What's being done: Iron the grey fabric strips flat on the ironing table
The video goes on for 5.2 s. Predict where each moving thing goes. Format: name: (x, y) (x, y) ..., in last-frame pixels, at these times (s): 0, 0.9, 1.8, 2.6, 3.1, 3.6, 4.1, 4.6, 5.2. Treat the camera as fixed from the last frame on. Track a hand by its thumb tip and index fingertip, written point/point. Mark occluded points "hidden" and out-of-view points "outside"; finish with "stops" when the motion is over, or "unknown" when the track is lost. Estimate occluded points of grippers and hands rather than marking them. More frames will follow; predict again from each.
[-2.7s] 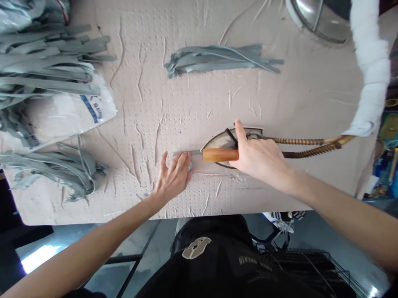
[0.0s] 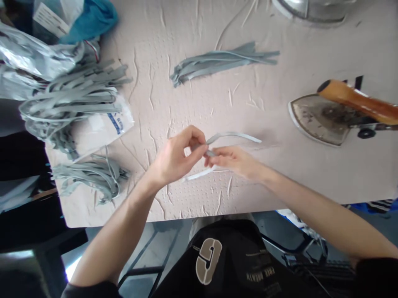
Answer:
steam iron with wooden handle: (330, 114) (330, 114) (330, 114) (330, 114) (327, 112) (287, 140) (272, 139) (249, 139) (222, 145)
grey fabric strip: (211, 145) (208, 152) (202, 152) (203, 151) (203, 151) (200, 152) (194, 153) (186, 151) (170, 145)
left hand: (207, 147)/(203, 145) (187, 154)/(183, 149) (243, 140)/(241, 135) (249, 136)/(238, 118) (249, 137)/(238, 117) (248, 137)/(239, 118) (230, 141)/(224, 122) (210, 147)/(203, 129) (192, 151)/(185, 134)
right hand: (208, 159)/(209, 167) (271, 144)/(263, 141) (251, 160)/(247, 144) (253, 156)/(252, 139) (318, 113)/(354, 83) (285, 146)/(310, 110) (271, 146)/(290, 107) (244, 146)/(262, 110) (221, 152)/(228, 114)

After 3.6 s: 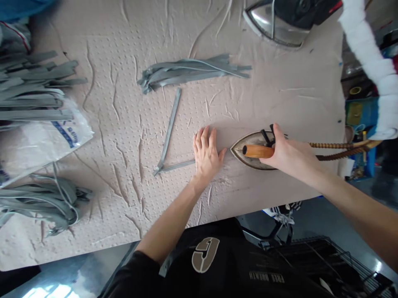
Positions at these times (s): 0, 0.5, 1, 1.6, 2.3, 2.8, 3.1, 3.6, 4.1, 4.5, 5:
steam iron with wooden handle: (258, 151) (245, 151) (224, 152) (198, 159) (181, 164) (191, 162) (190, 162) (180, 164) (158, 163) (164, 165) (236, 148)
grey fabric strip: (176, 166) (170, 168) (161, 166) (141, 160) (137, 166) (143, 166) (143, 166) (137, 169) (135, 176) (136, 176) (158, 171)
left hand: (224, 148)/(214, 129) (208, 152)/(201, 134) (188, 158)/(178, 141) (167, 165)/(158, 147) (155, 170)/(157, 166) (155, 168)/(158, 171) (153, 168)/(156, 169) (147, 170)/(151, 166) (145, 176)/(147, 171) (144, 177)/(144, 172) (143, 177)/(142, 172)
right hand: (256, 156)/(275, 124) (244, 157)/(259, 122) (220, 159)/(235, 124) (198, 166)/(203, 128) (181, 169)/(184, 131) (196, 165)/(194, 151) (190, 165)/(191, 157) (183, 166)/(176, 150) (155, 163)/(160, 153) (167, 156)/(166, 152) (247, 148)/(242, 143)

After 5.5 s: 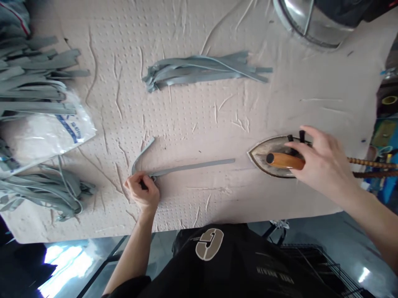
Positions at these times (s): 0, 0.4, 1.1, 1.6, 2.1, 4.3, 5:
steam iron with wooden handle: (281, 157) (296, 135) (300, 135) stops
grey fabric strip: (168, 171) (166, 171) (165, 175) (182, 180) (209, 168) hidden hidden
grey fabric strip: hidden hidden hidden hidden hidden outside (109, 269)
left hand: (148, 177)/(148, 171) (146, 177)/(148, 173) (183, 167)/(185, 167) (173, 180)/(178, 183) (188, 195)/(211, 191) outside outside/(94, 278)
right hand: (291, 157)/(287, 147) (299, 128)/(309, 125) (200, 166)/(204, 166) (213, 169)/(216, 172) (263, 153)/(258, 155) unknown

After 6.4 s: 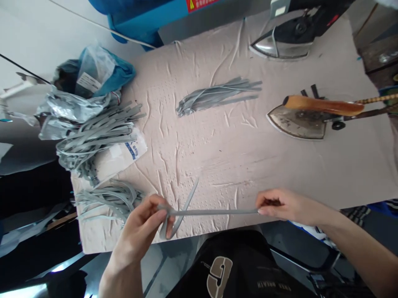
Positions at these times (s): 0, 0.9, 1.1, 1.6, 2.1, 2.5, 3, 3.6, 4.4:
steam iron with wooden handle: (302, 116) (302, 116) (302, 116) (302, 116) (302, 116) (299, 115) (287, 155) (278, 156) (250, 159)
grey fabric strip: (196, 213) (210, 161) (210, 161) (211, 161) (213, 161) (212, 161) (210, 162) (208, 162) (202, 167)
left hand: (169, 206)/(168, 212) (232, 169)/(236, 159) (246, 170)/(250, 157) (245, 174)/(249, 160) (247, 172)/(253, 158) (246, 173)/(254, 158) (247, 172)/(255, 158) (240, 175)/(245, 161) (215, 179)/(221, 169)
right hand: (256, 211)/(262, 215) (258, 171)/(249, 160) (256, 174)/(249, 160) (259, 176)/(251, 163) (267, 171)/(257, 160) (300, 113)/(322, 90) (299, 158)/(308, 128) (284, 162)/(288, 130) (255, 165)/(255, 135)

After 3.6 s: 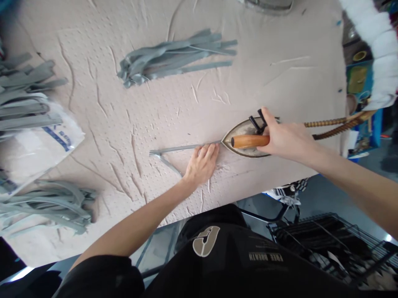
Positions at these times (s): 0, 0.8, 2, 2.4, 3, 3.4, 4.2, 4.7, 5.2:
steam iron with wooden handle: (250, 138) (222, 144) (187, 158) (188, 157) (188, 159) (179, 164) (239, 143) (280, 115) (284, 117)
grey fabric strip: (175, 149) (170, 155) (169, 170) (167, 170) (164, 170) (162, 175) (169, 166) (170, 164) (172, 168)
left hand: (213, 161)/(218, 145) (185, 167)/(192, 155) (162, 170)/(164, 170) (160, 172)/(164, 172) (156, 176)/(162, 175) (156, 176)/(162, 174) (153, 176)/(153, 171) (154, 173)/(155, 167) (163, 172)/(164, 170)
right hand: (256, 145)/(262, 109) (227, 150)/(227, 115) (191, 164)/(182, 123) (192, 163)/(190, 124) (195, 162)/(186, 127) (186, 167)/(174, 132) (245, 144)/(250, 121) (287, 114)/(301, 100) (184, 182)/(179, 171)

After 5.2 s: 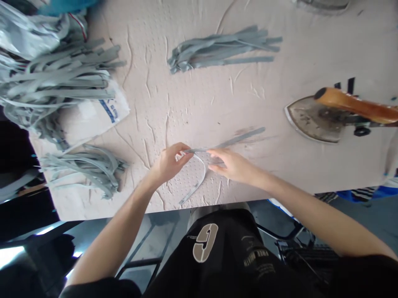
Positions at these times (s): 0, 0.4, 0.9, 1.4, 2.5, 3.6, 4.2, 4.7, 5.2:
steam iron with wooden handle: (322, 114) (322, 114) (322, 114) (322, 114) (322, 114) (304, 130) (276, 142) (266, 142) (248, 142)
grey fabric strip: (199, 151) (204, 140) (200, 96) (204, 149) (201, 151) (199, 150) (195, 151) (189, 152) (182, 149)
left hand: (190, 154)/(190, 153) (200, 139)/(200, 145) (157, 95)/(161, 93) (184, 152)/(181, 142) (244, 139)/(238, 124) (248, 139)/(237, 119) (239, 139)/(234, 121) (228, 141)/(222, 123) (208, 146)/(201, 128)
right hand: (210, 166)/(205, 156) (202, 152)/(203, 155) (267, 108)/(267, 115) (258, 139)/(255, 138) (248, 160)/(247, 142) (301, 131)/(334, 96) (275, 149)/(295, 114) (262, 148)/(283, 113) (244, 149)/(261, 114)

